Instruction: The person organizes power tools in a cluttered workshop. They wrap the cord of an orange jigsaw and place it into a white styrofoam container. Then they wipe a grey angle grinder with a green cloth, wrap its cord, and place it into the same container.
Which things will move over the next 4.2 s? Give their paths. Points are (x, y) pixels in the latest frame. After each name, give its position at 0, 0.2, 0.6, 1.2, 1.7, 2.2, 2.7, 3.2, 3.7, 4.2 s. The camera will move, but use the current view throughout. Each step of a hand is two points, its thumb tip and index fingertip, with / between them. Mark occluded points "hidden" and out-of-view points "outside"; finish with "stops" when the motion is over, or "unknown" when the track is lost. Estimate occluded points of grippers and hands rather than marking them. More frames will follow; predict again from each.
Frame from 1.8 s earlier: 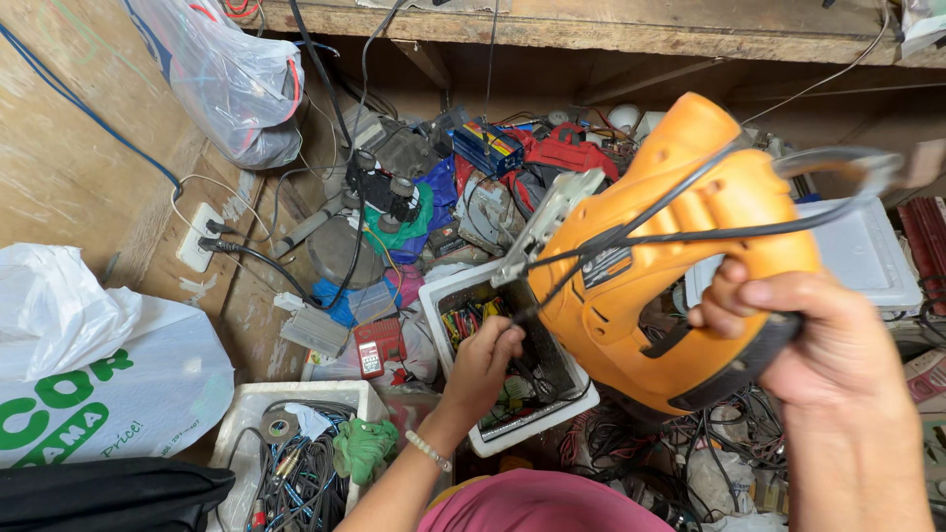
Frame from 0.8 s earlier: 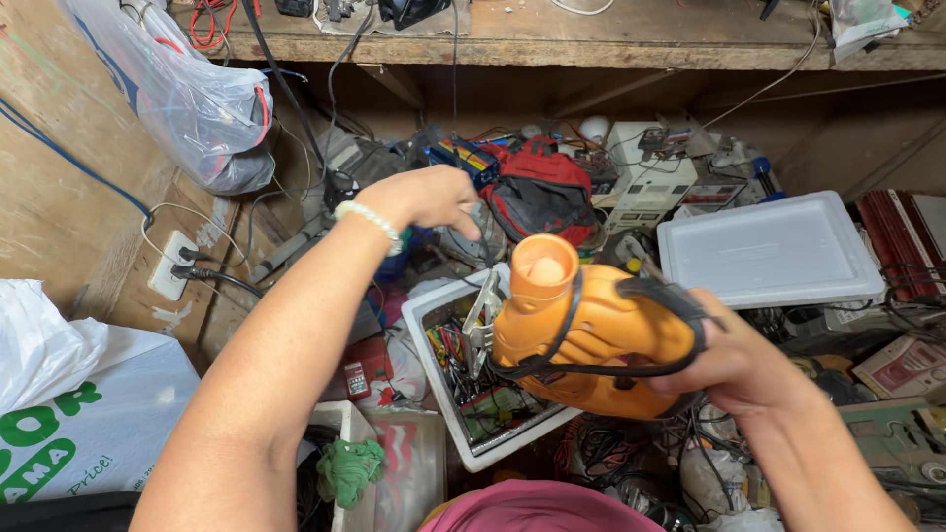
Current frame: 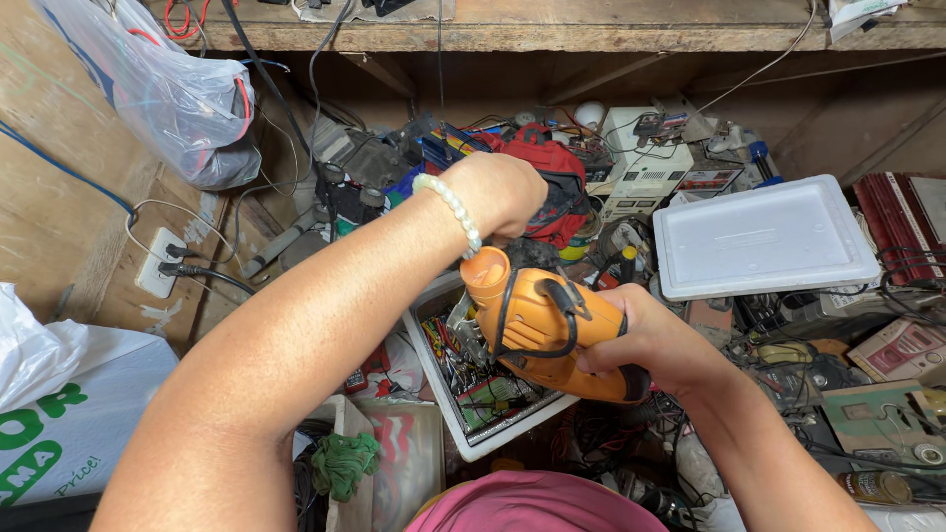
orange jigsaw with black cord: (550, 328) (561, 329) (569, 342) (566, 331) (584, 293) (591, 377) (539, 357) (551, 345) (561, 347) (560, 335)
left hand: (494, 233)/(505, 214) (525, 232)/(528, 223) (523, 252)/(531, 244) (520, 290)/(513, 270) (443, 357)/(444, 368) (452, 298)/(435, 285) (477, 260)/(457, 232) (508, 269)/(491, 257) (502, 328)/(485, 328) (459, 363)/(464, 361)
right hand: (586, 367)/(584, 355) (576, 354)/(569, 346) (580, 355)/(581, 351) (596, 337)/(588, 330) (674, 305)/(653, 300) (658, 448)/(624, 398) (584, 407)/(574, 387) (564, 362)/(566, 354) (592, 336)/(590, 336) (633, 324)/(622, 320)

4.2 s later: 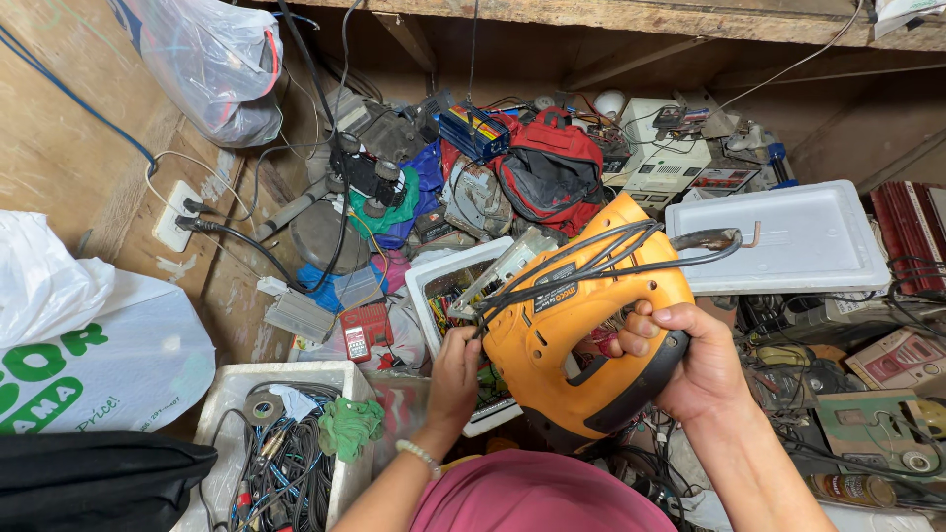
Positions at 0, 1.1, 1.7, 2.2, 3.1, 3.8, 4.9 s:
orange jigsaw with black cord: (582, 322) (533, 357) (522, 377) (517, 384) (498, 363) (516, 344) (506, 372)
left hand: (475, 342)/(478, 341) (492, 354)/(513, 359) (490, 367)/(504, 378) (486, 375)/(494, 391) (473, 363)/(480, 376) (472, 358)/(477, 380) (472, 384)/(473, 405)
right hand: (662, 316)/(650, 311) (557, 338)/(561, 343) (538, 357)/(539, 359) (538, 366)/(538, 367) (519, 362)/(512, 347) (524, 326)/(522, 323) (502, 359)/(501, 346)

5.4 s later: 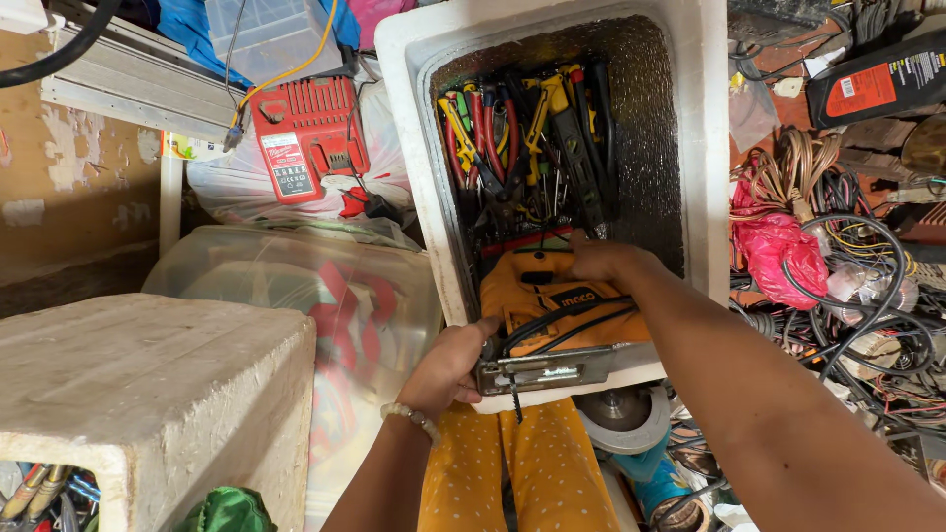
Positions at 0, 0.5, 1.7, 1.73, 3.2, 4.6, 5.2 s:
orange jigsaw with black cord: (559, 307) (559, 315) (551, 285) (552, 285) (584, 275) (602, 323) (578, 272)
left hand: (492, 318)/(497, 344) (495, 314)/(500, 345) (490, 297)/(476, 318) (489, 297)/(475, 317) (496, 314)/(484, 279) (534, 324)/(533, 298) (547, 295)/(461, 241)
right hand: (554, 287)/(573, 240) (555, 284)/(565, 260) (559, 258)/(565, 234) (562, 257)/(569, 235) (625, 264)/(634, 230) (602, 346)/(611, 347) (605, 314)/(624, 294)

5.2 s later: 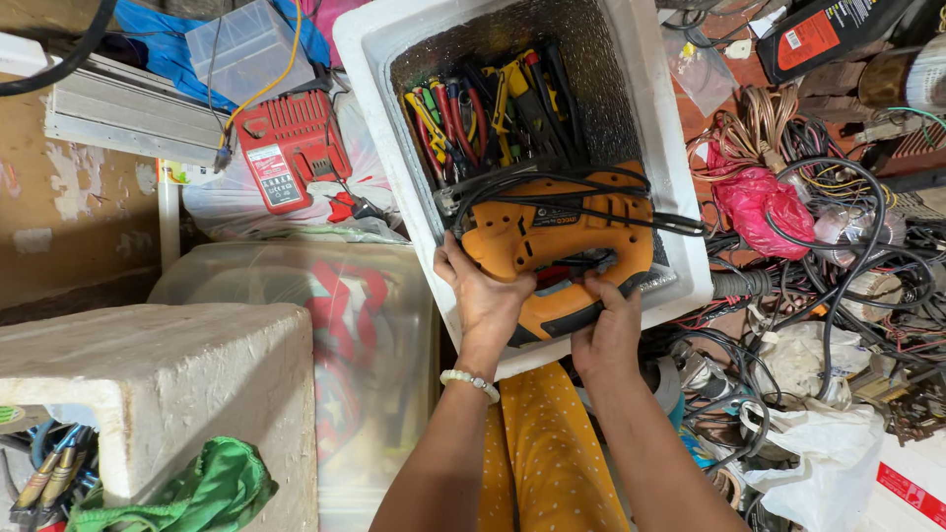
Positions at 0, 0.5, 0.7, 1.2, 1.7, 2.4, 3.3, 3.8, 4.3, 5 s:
orange jigsaw with black cord: (559, 244) (538, 246) (540, 237) (550, 223) (543, 227) (538, 222) (532, 224) (536, 221) (536, 219) (551, 221)
left hand: (531, 268)/(443, 231) (528, 271)/(456, 227) (530, 264)/(464, 222) (539, 249)/(483, 209) (545, 249)/(487, 211) (534, 247)/(471, 215) (524, 257)/(460, 227) (524, 257)/(465, 221) (528, 261)/(466, 224) (532, 255)/(464, 214)
right hand: (592, 281)/(608, 261) (575, 277)/(569, 270) (575, 262)/(566, 260) (580, 254)/(570, 254) (582, 253)/(565, 248) (586, 249)/(569, 245) (563, 239)/(565, 252) (564, 238)/(567, 253) (563, 236)/(558, 245) (569, 238)/(565, 228)

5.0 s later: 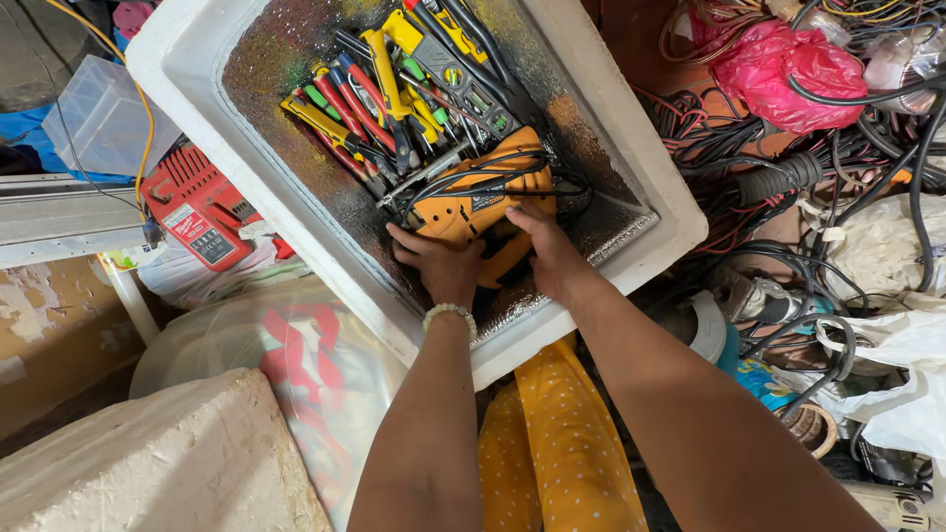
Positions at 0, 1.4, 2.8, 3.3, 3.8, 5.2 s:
orange jigsaw with black cord: (480, 199) (471, 200) (462, 238) stops
green cloth: outside outside outside (252, 507) (339, 317) (680, 390)
left hand: (482, 243)/(387, 227) (476, 251)/(390, 247) (371, 324)/(330, 287) (240, 425)/(216, 397) (157, 510)/(235, 429) outside/(928, 460)
right hand: (511, 210)/(513, 198) (519, 207)/(520, 200) (354, 324)/(365, 268) outside outside (891, 506)/(875, 502)

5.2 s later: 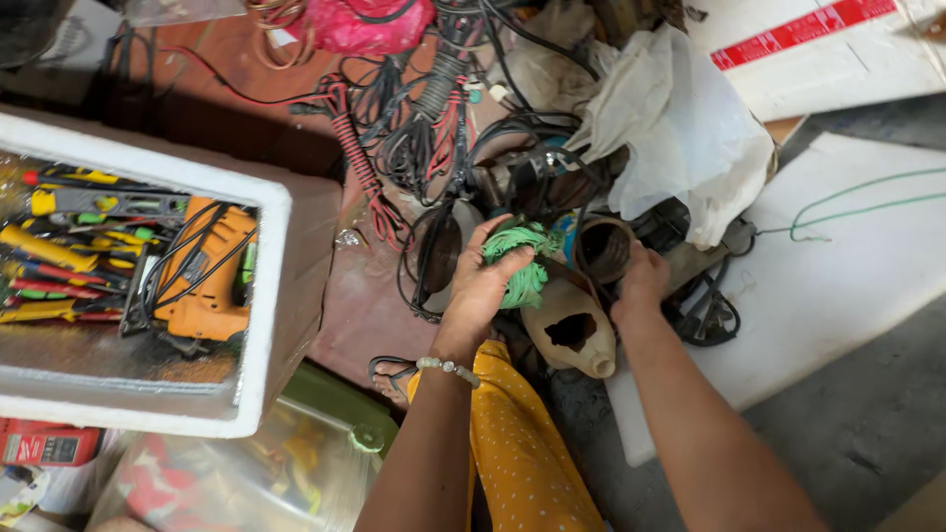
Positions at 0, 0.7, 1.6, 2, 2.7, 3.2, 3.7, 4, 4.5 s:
green cloth: (517, 262) (544, 244) (509, 272) (391, 322) (213, 411) (235, 453) (262, 419) (236, 448) (194, 426)
grey angle grinder: (689, 262) (639, 265) (683, 252) (538, 249) (208, 484) (198, 416) (198, 452) (159, 496) (144, 458)
left hand: (529, 253)/(514, 219) (562, 226)/(551, 208) (521, 263)/(509, 230) (378, 368)/(334, 317) (68, 470)/(136, 398) outside/(97, 516) (212, 472)/(192, 422) (146, 507)/(198, 432) (114, 467)/(163, 405)
right hand: (635, 245)/(640, 248) (627, 257)/(652, 265) (648, 270)/(686, 239) (517, 294)/(542, 220) (227, 496)/(229, 429) (228, 427)/(226, 399) (210, 431)/(227, 386) (231, 392)/(260, 383) (186, 373)/(165, 390)

